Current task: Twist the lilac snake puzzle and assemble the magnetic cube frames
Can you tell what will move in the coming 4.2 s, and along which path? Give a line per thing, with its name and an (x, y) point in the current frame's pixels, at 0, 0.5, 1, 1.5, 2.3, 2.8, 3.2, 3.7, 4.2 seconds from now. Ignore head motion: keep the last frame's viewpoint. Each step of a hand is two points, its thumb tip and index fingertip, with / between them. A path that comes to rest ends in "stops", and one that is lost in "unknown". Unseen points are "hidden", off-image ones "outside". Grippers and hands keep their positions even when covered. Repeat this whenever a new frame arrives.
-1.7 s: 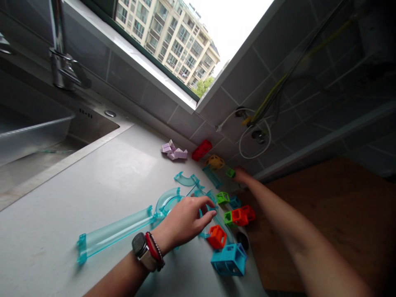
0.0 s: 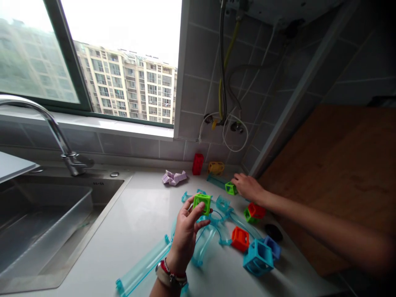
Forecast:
green magnetic cube frame: (202, 205) (212, 220) (226, 237) (217, 230) (228, 239) (237, 245) (240, 247) (223, 237) (224, 239)
green magnetic cube frame: (231, 188) (244, 219) (248, 239) (237, 229) (233, 218) (233, 221) (238, 224) (237, 238) (258, 232)
left hand: (204, 203)/(200, 197) (217, 212)/(218, 209) (237, 233)/(234, 226) (226, 222)/(226, 219) (224, 224)/(226, 220) (219, 215)/(233, 218) (241, 233)/(240, 220) (233, 248)/(232, 213) (237, 253)/(230, 215)
right hand: (239, 186)/(235, 189) (250, 216)/(247, 216) (252, 231)/(246, 229) (249, 249)/(243, 217) (245, 238)/(235, 230) (252, 236)/(241, 228) (255, 238)/(248, 234) (252, 255)/(241, 224) (268, 250)/(261, 221)

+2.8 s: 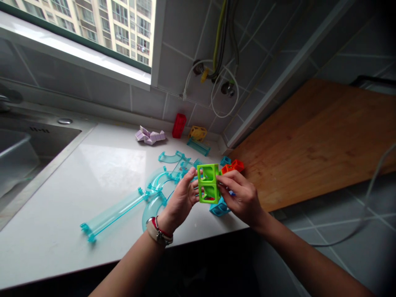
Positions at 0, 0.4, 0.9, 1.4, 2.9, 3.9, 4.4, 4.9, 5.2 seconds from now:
green magnetic cube frame: (208, 192) (210, 194) (196, 188) (197, 188) (202, 194) (185, 180) (193, 178) (193, 186) (191, 188)
green magnetic cube frame: (207, 173) (212, 175) (209, 187) (229, 182) (207, 174) (185, 163) (193, 160) (197, 170) (195, 171)
green magnetic cube frame: (221, 176) (221, 176) (221, 176) (221, 176) (221, 176) (221, 176) (226, 167) (219, 171) (214, 174)
orange magnetic cube frame: (228, 170) (228, 170) (228, 170) (228, 170) (228, 170) (229, 170) (232, 162) (226, 157) (218, 158)
left hand: (195, 168)/(207, 172) (213, 183)/(213, 174) (203, 196)/(207, 168) (207, 198)/(205, 170) (205, 181)/(202, 169) (184, 166)/(184, 160) (198, 168)/(188, 153) (202, 175)/(196, 166) (199, 175)/(193, 166)
right hand: (221, 186)/(214, 179) (224, 188)/(219, 184) (218, 200)/(214, 176) (233, 195)/(232, 174) (223, 197)/(221, 189) (235, 175)/(234, 169) (230, 166)/(227, 155) (225, 156)/(220, 147) (217, 157)/(213, 149)

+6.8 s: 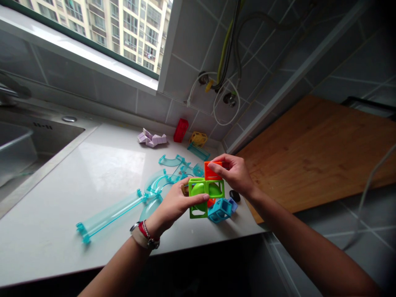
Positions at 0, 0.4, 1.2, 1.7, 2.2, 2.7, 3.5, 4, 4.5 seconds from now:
green magnetic cube frame: (199, 209) (197, 207) (184, 188) (186, 186) (193, 185) (190, 184) (193, 184) (193, 183) (188, 176)
green magnetic cube frame: (197, 187) (196, 186) (173, 172) (175, 172) (179, 174) (176, 173) (179, 175) (178, 176) (173, 175)
green magnetic cube frame: (215, 188) (213, 186) (188, 163) (188, 162) (191, 163) (188, 161) (189, 163) (187, 161) (177, 160)
green magnetic cube frame: (231, 179) (231, 179) (231, 179) (231, 179) (232, 175) (225, 163) (234, 156) (209, 158) (198, 158)
orange magnetic cube frame: (213, 170) (207, 167) (215, 182) (181, 187) stops
orange magnetic cube frame: (237, 173) (237, 173) (237, 173) (236, 172) (239, 171) (233, 168) (241, 163) (220, 165) (214, 166)
small blue magnetic cube frame: (224, 168) (224, 168) (224, 168) (224, 168) (224, 168) (224, 168) (223, 161) (203, 171) hidden
left hand: (211, 197)/(206, 183) (209, 194)/(204, 180) (186, 172)/(188, 166) (186, 172)/(181, 163) (191, 174)/(186, 165) (190, 172)/(184, 165) (190, 173)/(185, 166) (185, 171)/(190, 165) (178, 168)/(182, 162)
right hand: (210, 167)/(211, 167) (214, 159)/(216, 162) (217, 179)/(223, 180) (234, 169)/(235, 167) (238, 168)/(237, 168) (235, 162)/(230, 164) (242, 157)/(239, 157) (220, 160)/(215, 158) (215, 162)/(208, 162)

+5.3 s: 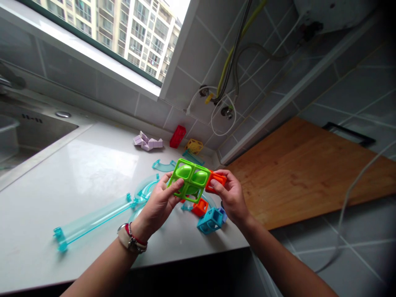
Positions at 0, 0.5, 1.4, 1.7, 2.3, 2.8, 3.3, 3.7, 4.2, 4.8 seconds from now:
green magnetic cube frame: (192, 192) (197, 215) (195, 222) (187, 204) (190, 213) (194, 220) (198, 220) (200, 225) (201, 229) (198, 228)
green magnetic cube frame: (177, 186) (188, 196) (187, 201) (174, 190) (190, 214) (188, 205) (183, 199) (188, 204) (189, 207) (188, 207)
green magnetic cube frame: (184, 171) (205, 186) (205, 194) (189, 178) (215, 214) (211, 200) (202, 186) (207, 193) (206, 196) (204, 197)
green magnetic cube frame: (200, 177) (214, 206) (213, 214) (203, 192) (231, 220) (224, 213) (228, 203) (219, 214) (218, 214) (215, 216)
orange magnetic cube frame: (216, 183) (224, 223) (223, 235) (217, 204) (231, 234) (233, 222) (248, 194) (238, 200) (233, 198) (231, 202)
left hand: (185, 181)/(183, 172) (198, 192)/(195, 184) (201, 197)/(197, 193) (187, 189)/(182, 179) (204, 235)/(208, 201) (206, 219)/(201, 192) (195, 196)/(194, 184) (203, 201)/(200, 190) (209, 210)/(203, 196) (207, 213)/(201, 196)
right hand: (212, 182)/(215, 176) (215, 188)/(211, 179) (218, 218)/(214, 218) (226, 204)/(212, 217) (232, 214)/(220, 215) (227, 203)/(219, 212) (236, 213)/(242, 179) (230, 219)/(227, 188) (229, 216)/(226, 179) (225, 217)/(224, 181)

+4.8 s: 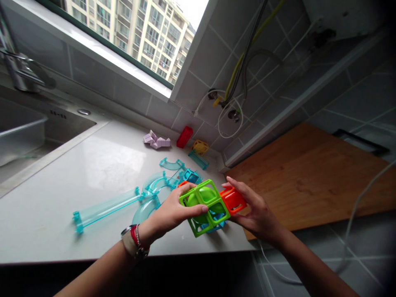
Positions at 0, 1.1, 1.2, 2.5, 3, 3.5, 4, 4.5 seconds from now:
green magnetic cube frame: (200, 223) (188, 198) (178, 188) (193, 203) (193, 203) (190, 207) (186, 207) (186, 208)
green magnetic cube frame: (192, 202) (174, 184) (163, 176) (180, 190) stops
green magnetic cube frame: (208, 194) (189, 171) (174, 159) (192, 177) (196, 177) (194, 180) stops
green magnetic cube frame: (217, 213) (203, 185) (189, 170) (206, 190) (211, 187) (205, 194) (216, 194) (205, 199)
orange magnetic cube frame: (233, 200) (236, 189) (228, 179) hidden hidden (218, 189) stops
left hand: (210, 208)/(205, 194) (191, 186)/(186, 174) (177, 171)/(181, 167) (191, 184)/(189, 179) (193, 186)/(192, 181) (193, 185)/(192, 181) stops
right hand: (227, 215)/(228, 180) (231, 193)/(230, 179) (226, 181)/(226, 172) (206, 194)/(205, 183) (211, 194)/(211, 182) (208, 204)/(205, 197) (213, 208)/(217, 200) (206, 214)/(203, 196)

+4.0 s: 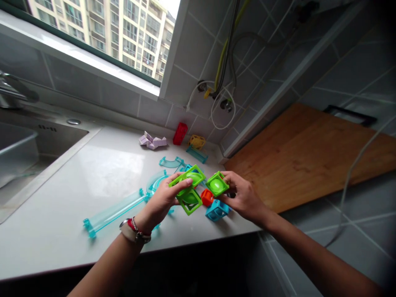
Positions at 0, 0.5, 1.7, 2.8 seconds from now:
green magnetic cube frame: (191, 200) (190, 202) (196, 207) (197, 220)
green magnetic cube frame: (180, 184) (180, 185) (185, 191) (192, 200)
green magnetic cube frame: (195, 176) (196, 176) (197, 181) (208, 195)
green magnetic cube frame: (217, 185) (208, 190) (209, 195) (213, 214)
left hand: (193, 180)/(193, 176) (191, 180)/(195, 176) (199, 192)/(199, 183) (200, 188)/(202, 193)
right hand: (216, 198)/(219, 190) (211, 204)/(205, 188) (209, 203)/(207, 184) (207, 193)/(205, 190)

